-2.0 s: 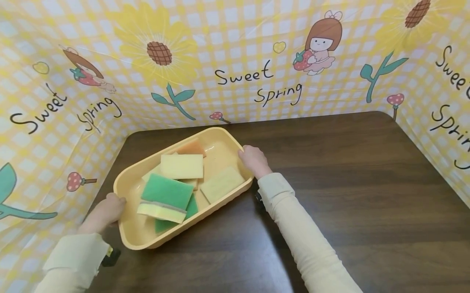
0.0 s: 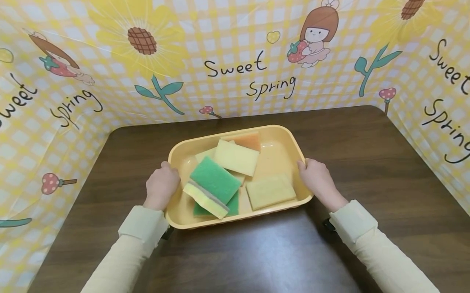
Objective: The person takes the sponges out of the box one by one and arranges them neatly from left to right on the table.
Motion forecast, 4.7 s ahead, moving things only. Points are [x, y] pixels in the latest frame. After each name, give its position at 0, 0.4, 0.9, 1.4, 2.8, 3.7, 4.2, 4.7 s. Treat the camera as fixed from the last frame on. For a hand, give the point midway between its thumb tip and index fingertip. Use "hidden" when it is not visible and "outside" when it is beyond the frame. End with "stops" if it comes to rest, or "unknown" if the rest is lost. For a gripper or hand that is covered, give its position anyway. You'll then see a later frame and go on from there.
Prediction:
yellow plastic tray: [237, 177] [242, 177] [252, 176] stops
pale yellow rectangular sponge: [236, 157] [242, 157] [251, 158] [254, 158] [253, 158] [253, 158] [252, 159] [257, 155]
thick yellow sponge with grey pad: [206, 199] [211, 199] [218, 198] [223, 199] stops
green-topped sponge: [215, 179] [220, 179] [229, 178] stops
left hand: [163, 170] [170, 172] [180, 168] stops
right hand: [293, 167] [299, 170] [308, 173] [311, 174] [285, 160] [267, 156] [263, 159] [270, 152]

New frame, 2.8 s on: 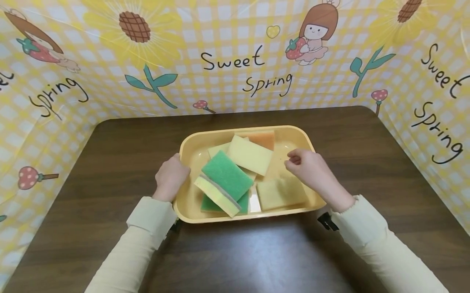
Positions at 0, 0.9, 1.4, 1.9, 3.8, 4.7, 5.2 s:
pale yellow rectangular sponge: [250, 155] [250, 155] [248, 155] [253, 152] [311, 126] stops
right hand: [281, 158] [262, 153] [258, 156] [266, 149] [312, 136] [319, 131] [305, 109]

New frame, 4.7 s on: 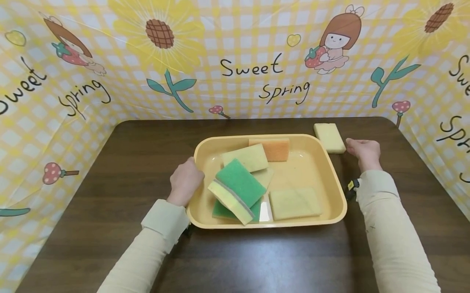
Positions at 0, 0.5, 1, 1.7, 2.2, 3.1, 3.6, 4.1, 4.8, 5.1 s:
thick yellow sponge with grey pad: [231, 202] [231, 202] [231, 202] [228, 198] [224, 200] [225, 196] [234, 186] [265, 160] [324, 122] [343, 117]
right hand: [336, 141] [323, 118] [273, 154] [223, 203] [218, 207] [232, 204] [244, 187] [278, 168] [335, 135] [349, 131]

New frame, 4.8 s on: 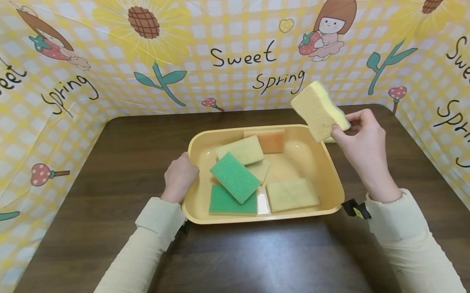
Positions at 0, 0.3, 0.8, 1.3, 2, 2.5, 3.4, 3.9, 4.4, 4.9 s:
thick yellow sponge with grey pad: [319, 111] [339, 105] [349, 106] [354, 111] [356, 117] [355, 124] [351, 124] stops
right hand: [331, 124] [345, 119] [354, 117] [356, 124] [357, 126] [358, 129] [347, 133] [350, 134] [353, 131] [383, 127]

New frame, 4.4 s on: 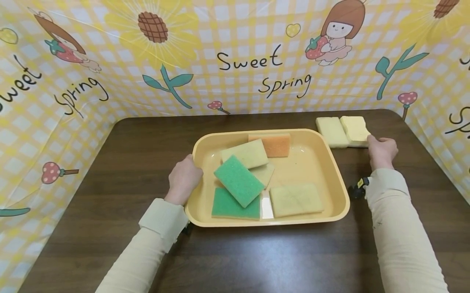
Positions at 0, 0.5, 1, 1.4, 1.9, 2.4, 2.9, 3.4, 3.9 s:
right hand: [360, 137] [392, 133] [384, 113] [337, 99] [290, 115] [256, 141] [241, 159] [240, 174] [242, 176]

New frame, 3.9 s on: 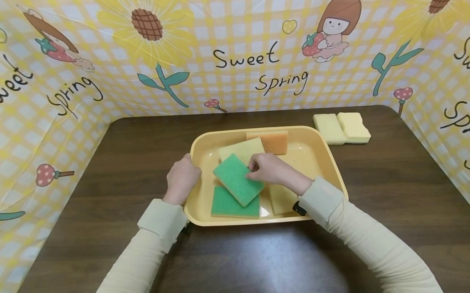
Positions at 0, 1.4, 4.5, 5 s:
green-topped sponge: [239, 179] [255, 151] [344, 163] [344, 162]
right hand: [241, 174] [257, 147] [345, 162] unknown

